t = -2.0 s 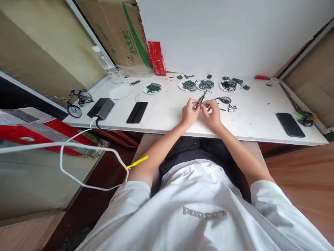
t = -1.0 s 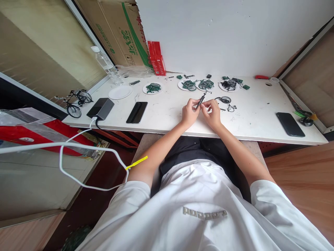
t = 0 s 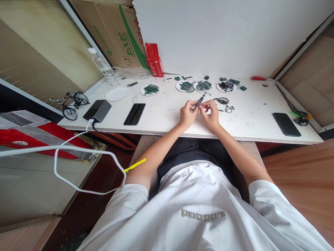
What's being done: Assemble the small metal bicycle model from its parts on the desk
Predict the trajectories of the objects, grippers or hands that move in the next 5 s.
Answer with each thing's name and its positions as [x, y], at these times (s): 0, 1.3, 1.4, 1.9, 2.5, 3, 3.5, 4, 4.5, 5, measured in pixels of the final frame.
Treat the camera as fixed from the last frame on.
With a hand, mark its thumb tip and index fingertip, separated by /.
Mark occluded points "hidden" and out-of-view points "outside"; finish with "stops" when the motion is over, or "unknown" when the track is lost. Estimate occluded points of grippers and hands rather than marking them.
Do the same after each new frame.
right hand: [199, 106]/[201, 108] [204, 105]/[203, 108] [203, 106]/[202, 108] [202, 106]/[202, 108] [204, 104]/[203, 108] [203, 105]/[203, 107] [204, 106]/[204, 102] [205, 105]/[206, 101] [205, 105]/[206, 101] [200, 106]/[202, 105]

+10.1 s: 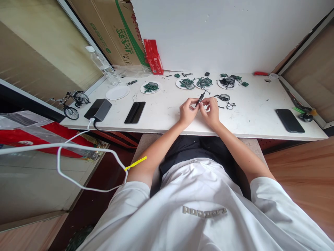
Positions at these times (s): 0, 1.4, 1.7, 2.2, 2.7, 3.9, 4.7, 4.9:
left hand: [200, 103]/[198, 100] [201, 103]/[199, 100] [200, 103]/[199, 100] [200, 104]/[199, 100] [200, 103]/[200, 98] [203, 101]/[204, 93] stops
right hand: [200, 103]/[202, 104] [200, 103]/[203, 105] [200, 103]/[201, 104] [200, 103]/[203, 105] [202, 103]/[203, 104] [206, 99]/[206, 99] stops

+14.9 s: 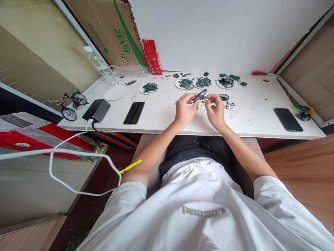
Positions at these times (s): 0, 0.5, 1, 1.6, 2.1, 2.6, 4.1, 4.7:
partly assembled miniature bicycle frame with wheel: [200, 98] [202, 98] [205, 98] [203, 101] [203, 102] [202, 101] [200, 101] [193, 95]
left hand: [200, 100]/[199, 94] [202, 102]/[203, 95] [203, 105]/[205, 97] [201, 107]/[205, 99] [201, 107]/[205, 99] [201, 106]/[205, 98] [199, 104]/[200, 98] [193, 98]/[189, 98]

